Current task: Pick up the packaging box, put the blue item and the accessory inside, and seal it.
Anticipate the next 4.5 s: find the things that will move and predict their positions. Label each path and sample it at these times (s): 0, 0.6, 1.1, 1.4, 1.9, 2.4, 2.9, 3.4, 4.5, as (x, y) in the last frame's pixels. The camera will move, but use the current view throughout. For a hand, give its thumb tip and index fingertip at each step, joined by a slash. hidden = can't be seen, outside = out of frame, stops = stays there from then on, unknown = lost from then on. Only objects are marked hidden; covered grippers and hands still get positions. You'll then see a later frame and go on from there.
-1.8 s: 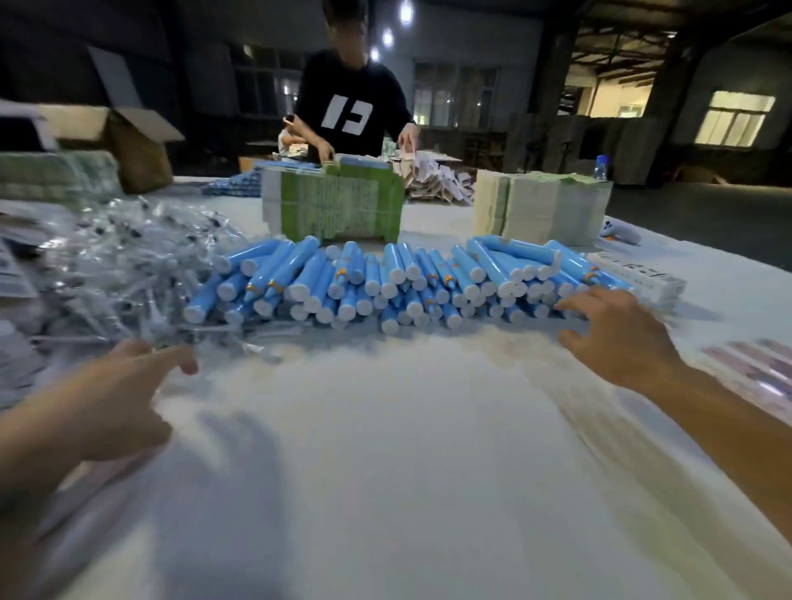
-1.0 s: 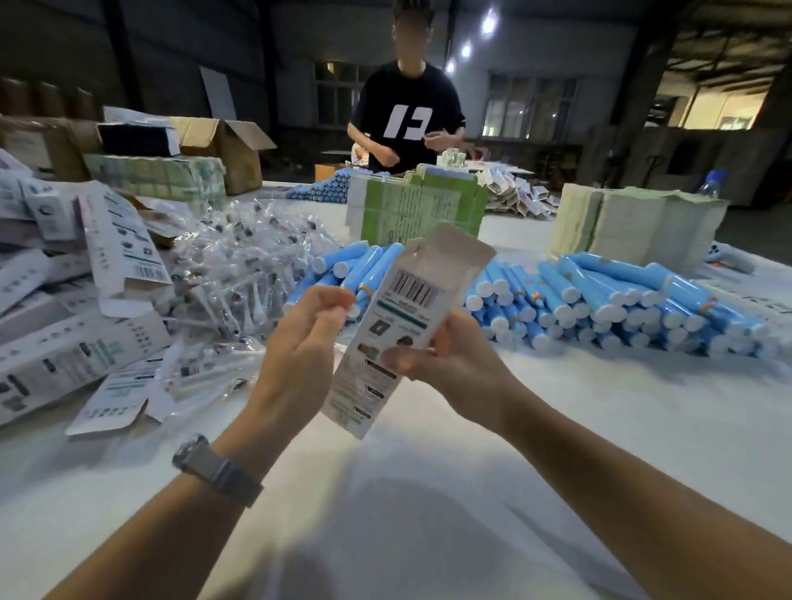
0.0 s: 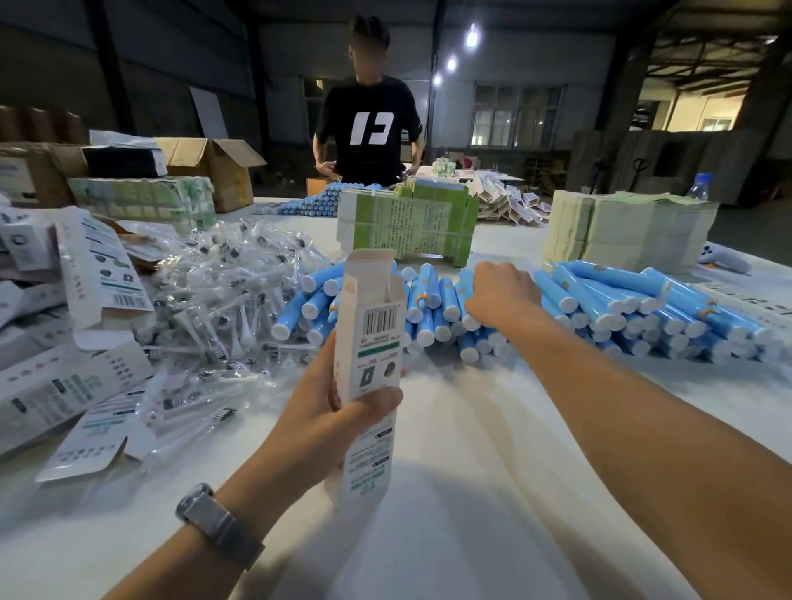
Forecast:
white toothbrush packaging box: (370, 390) (355, 389) (356, 396) (348, 391) (284, 371) (295, 377) (330, 361) (339, 398) (376, 421)
blue electric toothbrush handle: (470, 297) (454, 219) (448, 198) (387, 269) hidden hidden hidden hidden hidden
brush head in clear wrapper: hidden hidden hidden hidden hidden (353, 277) (374, 302) (335, 304) hidden
left hand: (394, 405)/(389, 328) (350, 345)/(390, 349) (360, 362)/(390, 352) (365, 352)/(385, 349) (294, 348)/(314, 339) (321, 350)/(329, 353) (371, 383)/(361, 339) (342, 333)/(343, 303) (362, 344)/(354, 320)
right hand: (484, 296)/(484, 288) (434, 237)/(430, 240) (394, 233)/(415, 242) (367, 254)/(384, 214) (299, 401)/(286, 400) (378, 270)/(364, 294) (411, 266)/(422, 290) (341, 305)/(354, 301) (380, 324)/(371, 327)

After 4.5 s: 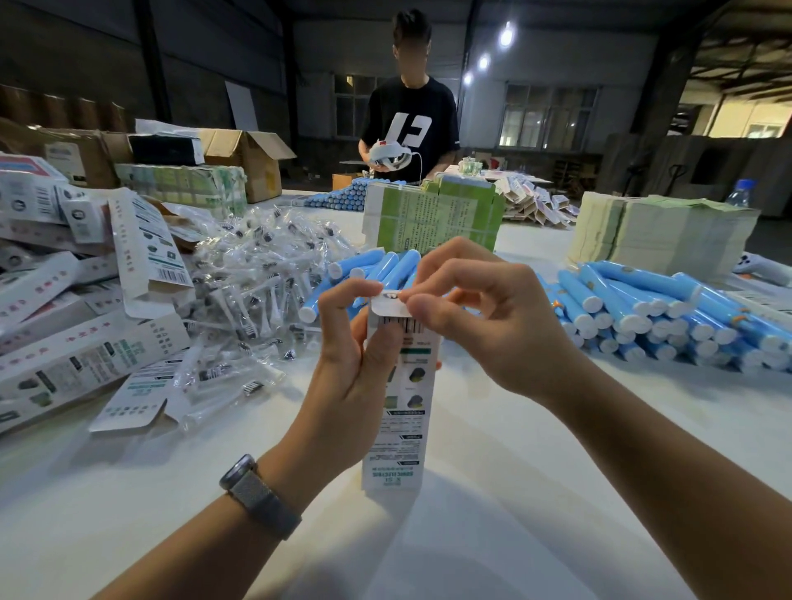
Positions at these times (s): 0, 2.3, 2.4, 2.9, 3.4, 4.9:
white toothbrush packaging box: (401, 393) outside outside hidden hidden hidden
white toothbrush packaging box: (82, 365) (82, 365) (82, 365) (82, 365) (82, 365) (348, 346)
right hand: (409, 303)/(400, 307) outside outside (428, 340)/(423, 331) (348, 333)/(340, 335) (440, 284)/(437, 281)

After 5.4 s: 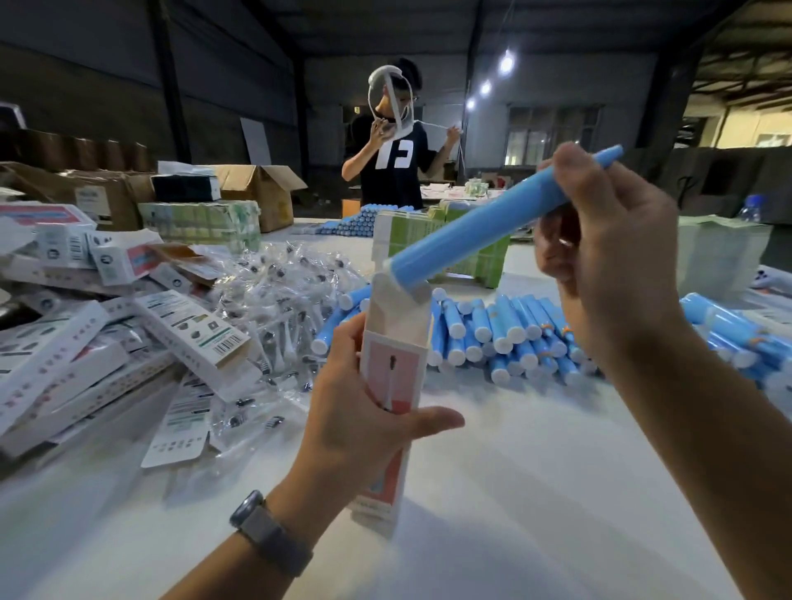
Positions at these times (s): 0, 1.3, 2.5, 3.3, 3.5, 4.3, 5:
white toothbrush packaging box: (391, 414) (312, 380) (376, 382) (395, 409) (396, 415) (391, 428) (395, 427)
brush head in clear wrapper: hidden (363, 380) (401, 317) hidden hidden hidden hidden
left hand: (473, 435)/(396, 321) (351, 344)/(285, 309) (429, 383)/(363, 332) (405, 365)/(369, 323) (412, 366)/(373, 317) (396, 360)/(379, 332) (381, 345)/(385, 332)
right hand: (559, 155)/(542, 189) (358, 400)/(360, 367) (406, 301)/(401, 256) (393, 342)/(383, 343) (397, 335)/(392, 347) (412, 325)/(396, 321) (421, 330)/(406, 329)

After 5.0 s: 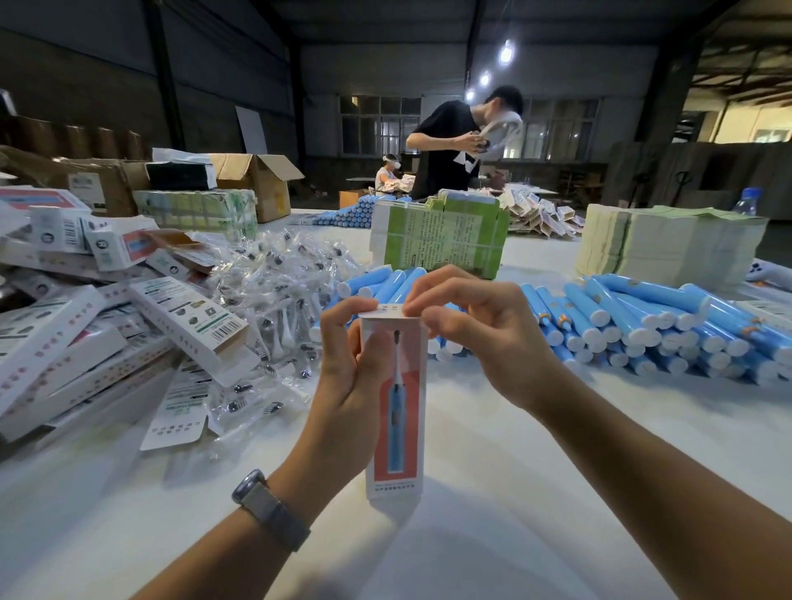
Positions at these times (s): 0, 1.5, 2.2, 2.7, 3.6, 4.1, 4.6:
white toothbrush packaging box: (395, 403) (403, 405) (396, 406) (397, 405) (578, 348) outside outside
left hand: (380, 328)/(385, 313) (402, 341)/(401, 294) (387, 331)/(392, 313) (385, 336)/(390, 323) (411, 375)/(428, 337) unknown
right hand: (420, 313)/(405, 311) (415, 305)/(407, 307) (405, 323)/(393, 310) (403, 322)/(400, 318) (556, 285)/(519, 282) unknown

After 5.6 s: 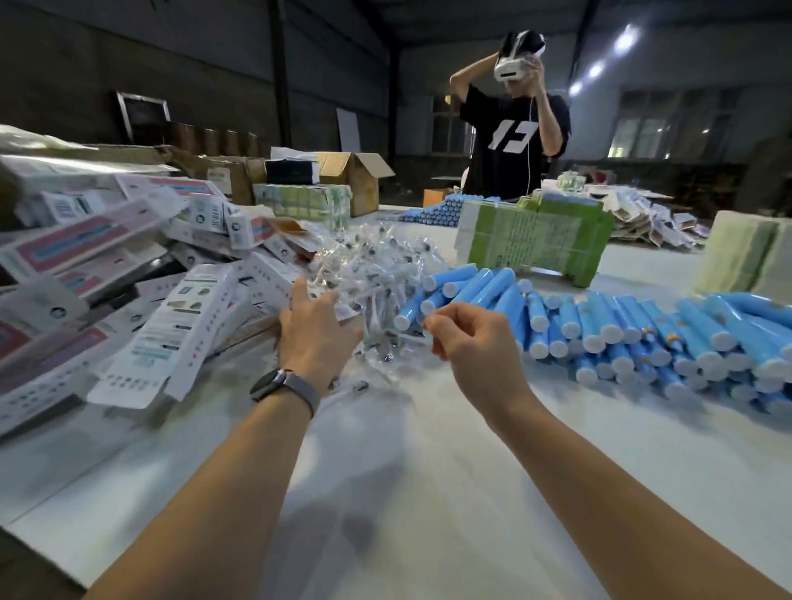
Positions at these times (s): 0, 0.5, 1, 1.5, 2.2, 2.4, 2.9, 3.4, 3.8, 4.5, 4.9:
white toothbrush packaging box: (282, 282) (499, 307) (514, 390) (500, 386) (508, 377) (505, 378) (512, 382) (490, 363) (470, 332) (346, 279) (420, 311)
blue electric toothbrush handle: hidden hidden hidden hidden (615, 328) (620, 313) (604, 211) (528, 268) hidden hidden hidden
brush head in clear wrapper: hidden hidden hidden hidden hidden hidden hidden hidden hidden (387, 376) (496, 307)
left hand: (358, 321)/(334, 296) (452, 292)/(479, 287) (531, 405)/(518, 354) (537, 409)/(509, 340) (545, 410)/(516, 351) (543, 406)/(516, 352) (509, 360)/(521, 349) (488, 346)/(493, 334) (471, 340)/(456, 336) (352, 273)/(333, 274) (428, 293)/(420, 294)
right hand: (431, 319)/(429, 341) (459, 304)/(471, 285) (511, 316)/(489, 326) (511, 320)/(480, 329) (608, 357)/(624, 331) (602, 329)/(641, 288) (596, 201)/(588, 199) (508, 283)/(536, 229) (525, 283)/(525, 266) (383, 382)/(390, 387) (506, 318)/(503, 331)

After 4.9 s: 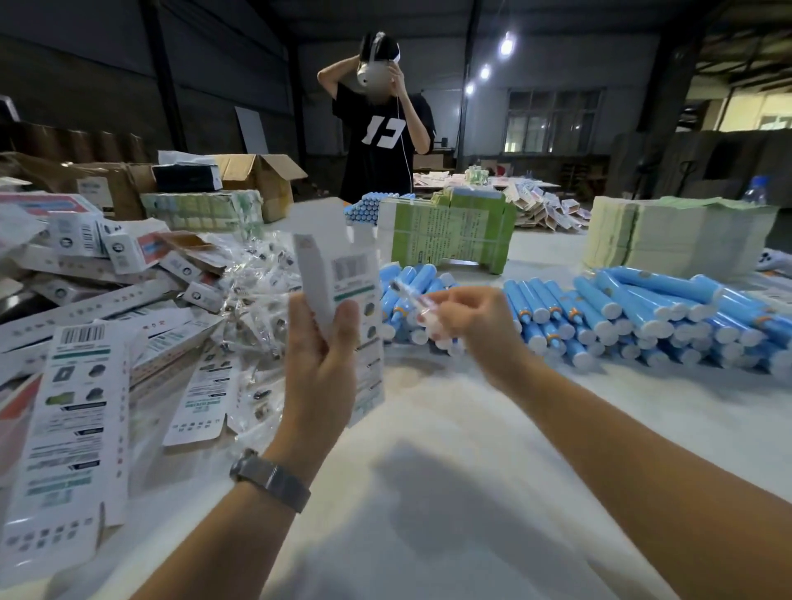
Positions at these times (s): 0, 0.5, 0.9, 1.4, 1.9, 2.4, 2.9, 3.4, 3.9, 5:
white toothbrush packaging box: (345, 322) (444, 350) (444, 356) (430, 368) (440, 384) (436, 394) (440, 391) (446, 393) (448, 396) (451, 398)
brush head in clear wrapper: (421, 307) (550, 248) (480, 326) hidden hidden hidden hidden hidden hidden hidden
left hand: (350, 302)/(342, 303) (455, 385)/(442, 356) (462, 388)/(445, 357) (438, 365)/(425, 342) (433, 357)/(412, 285) (424, 358)/(422, 311) (426, 357)/(425, 309) (438, 359)/(428, 306) (446, 365)/(424, 293) (451, 369)/(425, 290)
right hand: (431, 316)/(430, 329) (613, 224)/(626, 233) (503, 298)/(522, 310) (450, 319)/(441, 315) (449, 324)/(453, 265) (449, 334)/(464, 315) (449, 331)/(483, 217) (450, 310)/(452, 293) (437, 319)/(441, 313) (448, 308)/(453, 315)

